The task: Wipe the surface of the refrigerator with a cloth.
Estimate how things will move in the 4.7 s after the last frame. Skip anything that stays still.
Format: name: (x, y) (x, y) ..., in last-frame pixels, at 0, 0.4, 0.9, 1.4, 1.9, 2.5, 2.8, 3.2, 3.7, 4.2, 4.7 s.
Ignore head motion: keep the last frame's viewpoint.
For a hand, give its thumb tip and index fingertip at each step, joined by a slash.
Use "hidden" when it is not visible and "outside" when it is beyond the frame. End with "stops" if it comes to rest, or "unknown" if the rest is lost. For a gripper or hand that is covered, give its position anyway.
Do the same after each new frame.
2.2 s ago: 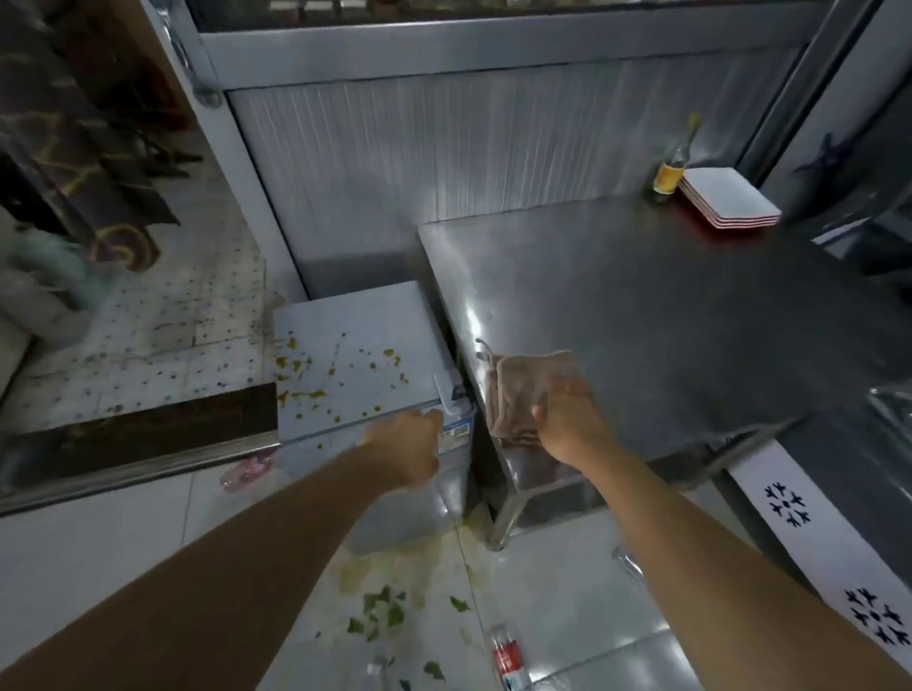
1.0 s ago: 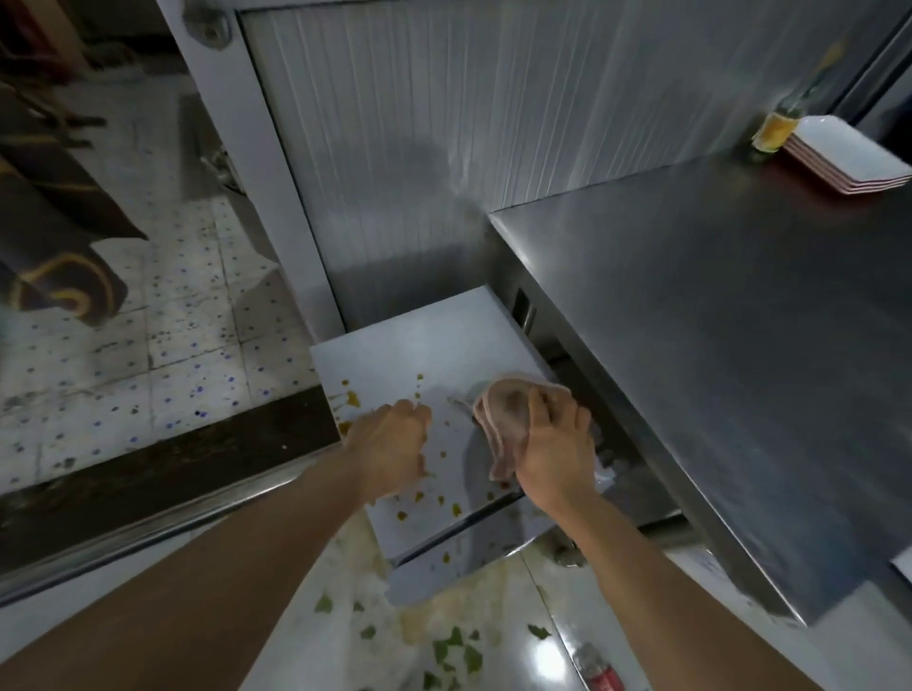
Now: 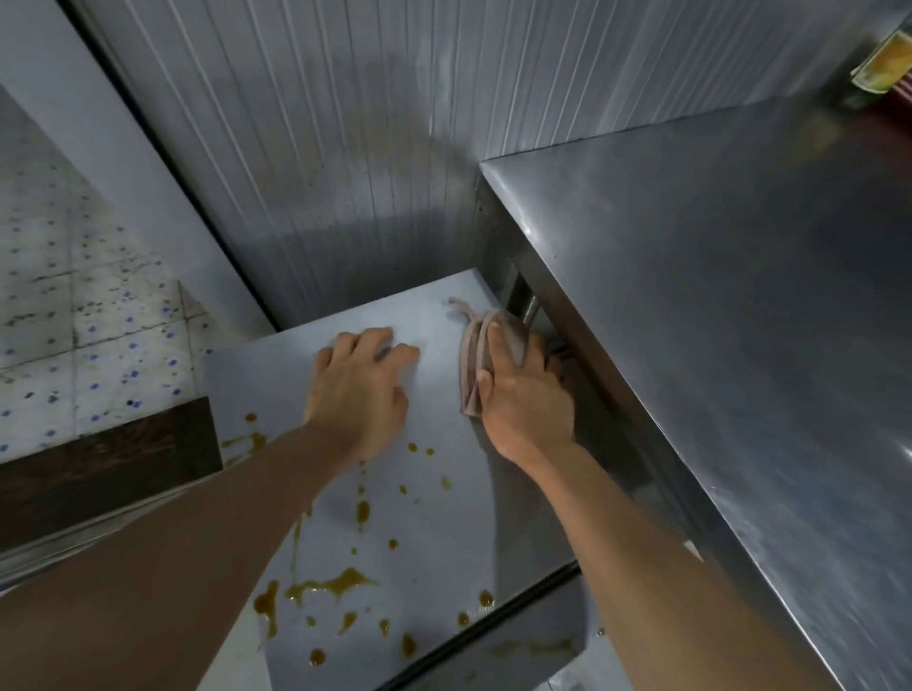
pinkish-brown cloth: (494, 362) (473, 321) (426, 303) (425, 301) (265, 367) (295, 421) (462, 353) (474, 413) (368, 505) (365, 505) (336, 601)
left hand: (395, 386)/(413, 346) (359, 364)/(381, 328) (276, 381)/(308, 347) (219, 423)/(260, 389) (136, 446)/(175, 405) (163, 470)/(193, 420) (229, 469)/(266, 413) (278, 472)/(309, 426) (228, 513)/(266, 464) (195, 534)/(254, 459) (199, 568)/(263, 490)
right hand: (479, 377)/(500, 318) (457, 339)/(484, 281) (390, 312)/(386, 277) (390, 307)/(398, 283) (215, 395)/(197, 344) (248, 461)/(242, 397) (431, 370)/(452, 316) (435, 437)/(444, 373) (312, 542)/(319, 463) (317, 529)/(319, 458) (293, 647)/(300, 557)

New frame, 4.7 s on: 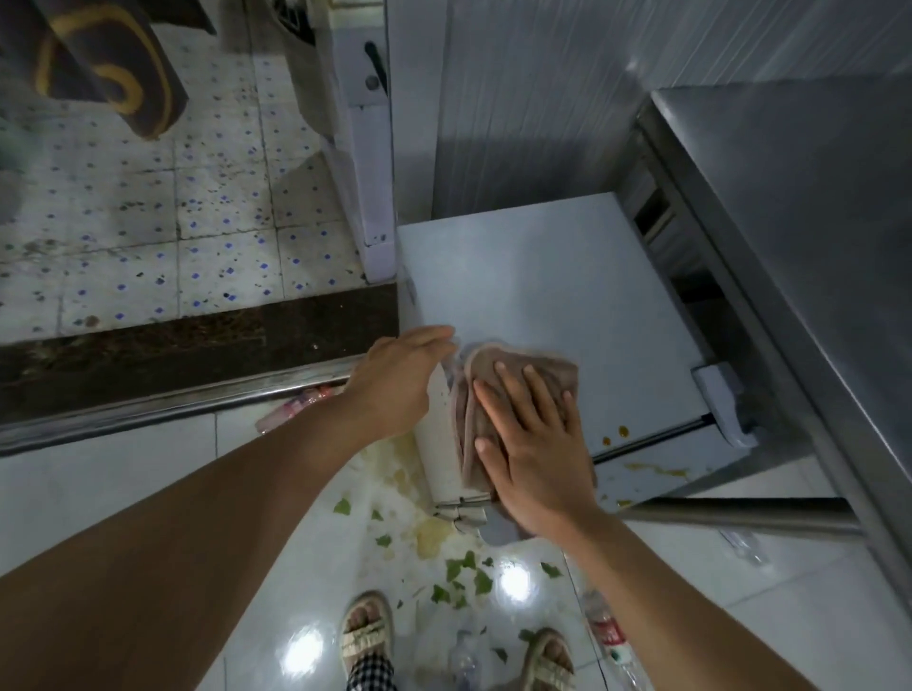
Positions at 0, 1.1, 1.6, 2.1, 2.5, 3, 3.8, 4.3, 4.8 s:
pinkish-brown cloth: (513, 413) (691, 426) (716, 419) (710, 432) (526, 501) (501, 500) (564, 454) (585, 456) (655, 466)
left hand: (413, 374)/(457, 329) (554, 419)/(586, 369) (547, 418)/(584, 375) (503, 437)/(537, 392) (444, 452)/(478, 398) (413, 451)/(449, 392) (481, 446)/(506, 395) (522, 454)/(524, 413) (602, 422)/(587, 387)
right hand: (482, 437)/(481, 383) (673, 455)/(673, 404) (697, 445)/(707, 402) (672, 465)/(695, 410) (508, 548)/(494, 495) (472, 560)/(460, 520) (549, 470)/(558, 399) (616, 443)/(635, 447) (715, 431)/(726, 370)

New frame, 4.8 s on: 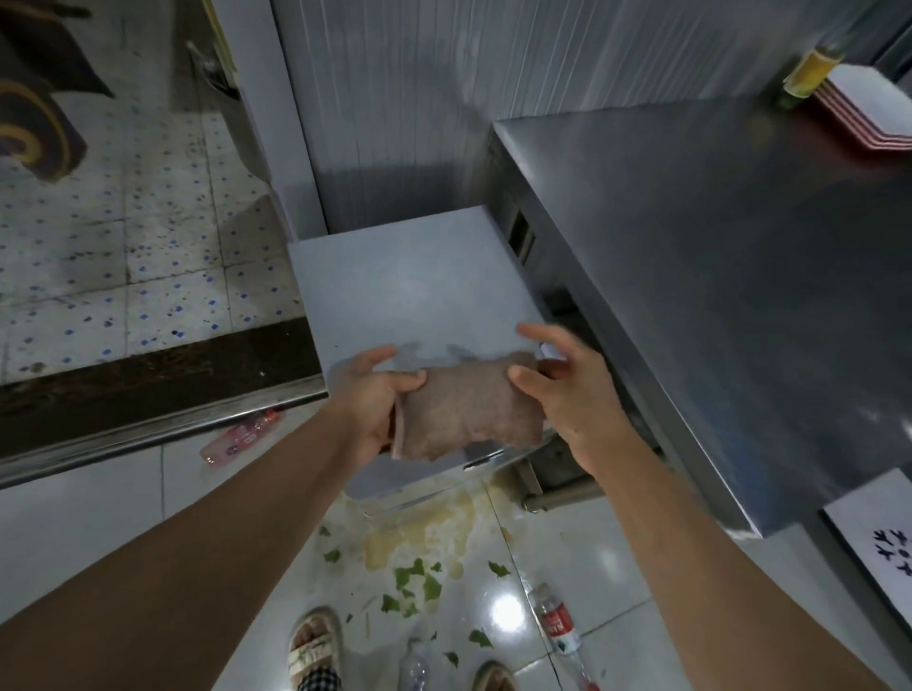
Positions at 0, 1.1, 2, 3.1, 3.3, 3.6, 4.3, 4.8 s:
pinkish-brown cloth: (467, 407) (519, 375) (506, 276) (339, 242) (310, 250) (323, 283) (353, 343) (473, 308)
left hand: (425, 377)/(417, 352) (415, 333)/(435, 295) (396, 274)/(406, 250) (265, 281)/(278, 255) (245, 295)/(258, 264) (267, 295)/(280, 268) (299, 321)/(308, 287) (310, 347)/(333, 310)
right hand: (504, 372)/(509, 324) (495, 422)/(523, 380) (459, 305)/(513, 264) (299, 265)/(316, 228) (262, 284)/(271, 241) (297, 324)/(302, 279) (332, 398)/(342, 344) (436, 333)/(478, 297)

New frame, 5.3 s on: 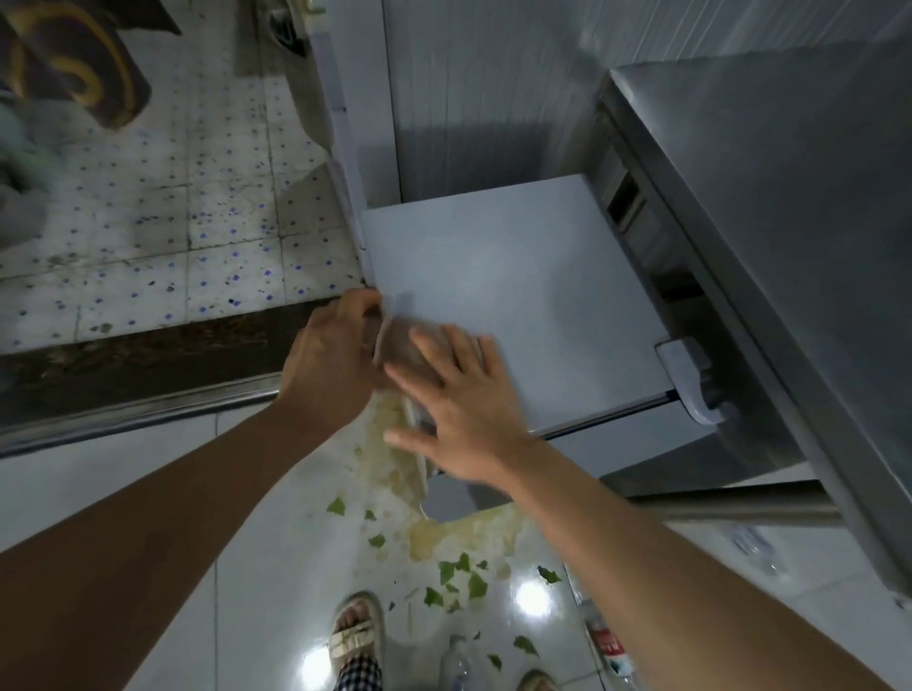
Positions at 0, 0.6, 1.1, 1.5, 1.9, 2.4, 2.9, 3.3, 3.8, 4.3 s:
pinkish-brown cloth: (416, 359) (643, 369) (458, 466) (543, 444) (664, 422) (686, 423) (697, 433) (679, 443) (534, 494) (541, 498)
left hand: (361, 341)/(378, 296) (449, 462)/(458, 418) (382, 498)/(397, 433) (421, 510)/(449, 452) (484, 510)/(494, 489) (483, 507)/(485, 478) (495, 516)/(512, 485) (481, 518)/(498, 489) (451, 508)/(457, 494) (439, 525)/(438, 515)
right hand: (387, 431)/(389, 361) (627, 424)/(651, 351) (479, 524)/(459, 478) (577, 491)/(569, 454) (671, 453)/(681, 424) (678, 448)/(702, 433) (694, 439)/(722, 426) (666, 457)/(680, 436) (545, 501)/(544, 489) (543, 511)/(551, 486)

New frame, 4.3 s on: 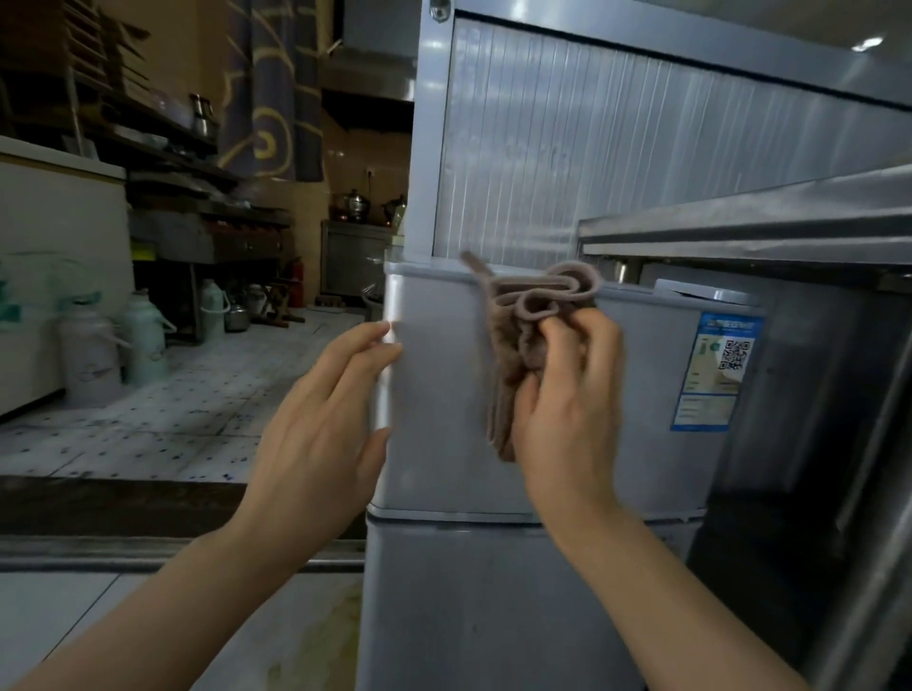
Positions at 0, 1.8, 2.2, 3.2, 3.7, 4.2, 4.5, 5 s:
pinkish-brown cloth: (533, 336) (628, 409) (720, 416) (714, 512) (456, 509) (432, 512) (365, 513) (397, 592)
left hand: (387, 439)/(395, 350) (431, 468)/(445, 378) (473, 493)/(502, 411) (379, 557)/(405, 471) (371, 559)/(388, 478) (300, 599)/(308, 502) (282, 600)/(285, 506) (342, 613)/(356, 526)
right hand: (538, 357)/(546, 323) (638, 421)/(638, 379) (718, 439)/(743, 406) (704, 513)/(722, 513) (459, 540)/(459, 527) (448, 545)/(445, 513) (385, 547)/(363, 509) (418, 601)/(400, 572)

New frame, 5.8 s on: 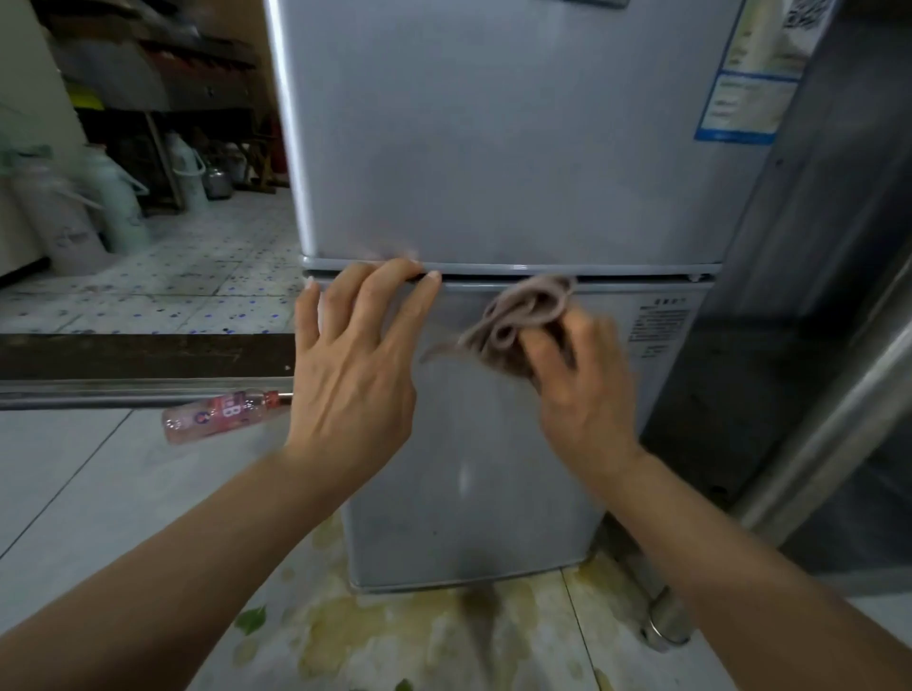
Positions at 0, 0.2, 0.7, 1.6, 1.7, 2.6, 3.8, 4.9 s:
pinkish-brown cloth: (517, 326) (521, 405) (605, 409) (626, 474) (621, 459) (509, 380) (329, 414) (444, 535)
left hand: (390, 375)/(417, 279) (403, 385)/(436, 289) (465, 366)/(502, 284) (428, 417)/(466, 328) (403, 443)/(431, 349) (329, 445)/(356, 370) (244, 523)/(239, 431) (360, 491)/(333, 452)
right hand: (536, 336)/(532, 313) (543, 425)/(527, 395) (595, 435)/(614, 401) (611, 493)/(642, 469) (616, 473)/(648, 446) (514, 404)/(510, 378) (344, 431)/(316, 409) (450, 551)/(427, 544)

